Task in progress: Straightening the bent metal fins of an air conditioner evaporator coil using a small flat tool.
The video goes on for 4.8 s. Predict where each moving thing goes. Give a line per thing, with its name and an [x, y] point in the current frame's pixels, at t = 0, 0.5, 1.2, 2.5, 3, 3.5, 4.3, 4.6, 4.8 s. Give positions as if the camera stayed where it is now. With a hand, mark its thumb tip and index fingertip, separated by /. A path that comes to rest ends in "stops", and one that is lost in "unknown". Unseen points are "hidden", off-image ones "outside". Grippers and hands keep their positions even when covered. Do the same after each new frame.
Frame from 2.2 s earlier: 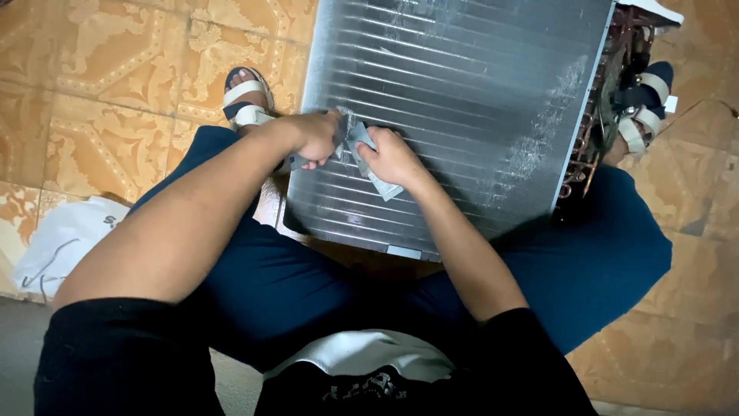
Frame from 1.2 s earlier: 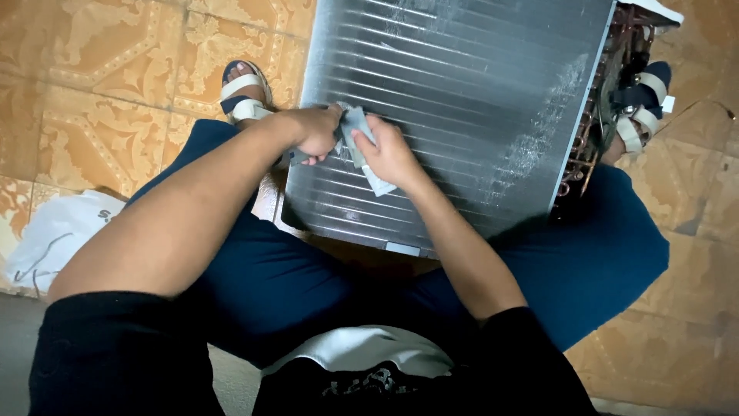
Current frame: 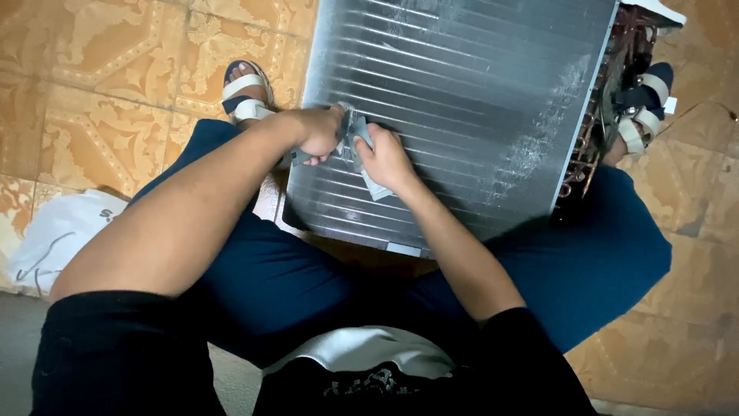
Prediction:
light gray flat card: [365, 161] [367, 152] [370, 153] [364, 157] [373, 147] [370, 154] [363, 155] stops

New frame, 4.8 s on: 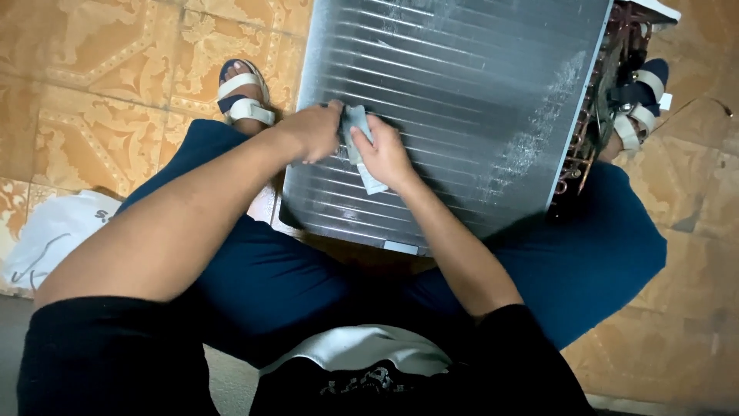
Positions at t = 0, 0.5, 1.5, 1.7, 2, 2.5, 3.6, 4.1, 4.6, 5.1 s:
light gray flat card: [361, 150] [383, 137] [384, 138] [383, 139] [383, 140] [371, 153] [373, 134] [374, 150] stops
right hand: [353, 130]/[356, 137] [379, 116]/[375, 118] [380, 117]/[377, 120] [380, 116]/[378, 122] [377, 119]/[374, 122] [364, 134]/[368, 137] [368, 112]/[369, 117] [366, 130]/[369, 139] [359, 134]/[363, 137] [362, 136]/[367, 140]

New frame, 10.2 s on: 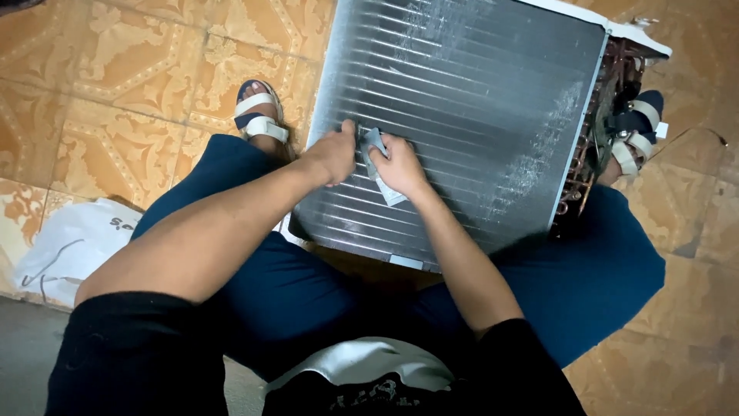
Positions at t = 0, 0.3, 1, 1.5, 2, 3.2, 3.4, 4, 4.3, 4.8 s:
right hand: [372, 149]/[374, 156] [369, 153]/[376, 161] [369, 150]/[375, 160] [370, 149]/[375, 156] [366, 149]/[370, 158] [373, 146]/[372, 147] [371, 147]/[371, 146] [369, 148]/[377, 149] [367, 141]/[381, 135] [362, 142]/[372, 140]

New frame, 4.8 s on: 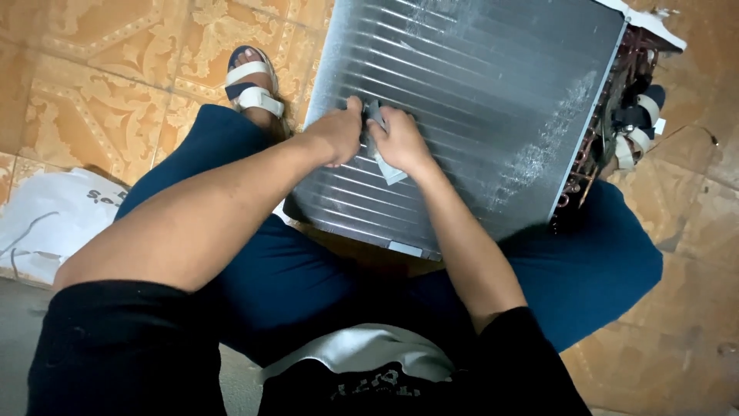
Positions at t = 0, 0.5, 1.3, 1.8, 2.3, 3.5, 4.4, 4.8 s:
light gray flat card: [379, 143] [400, 138] [385, 146] [378, 148] [375, 159] [388, 141] [382, 146] [382, 145]
right hand: [370, 123]/[379, 121] [394, 116]/[386, 120] [378, 126]/[378, 134] [376, 124]/[383, 125] [374, 123]/[377, 130] [379, 122]/[375, 126] [375, 125]/[380, 137] [377, 125]/[380, 136]

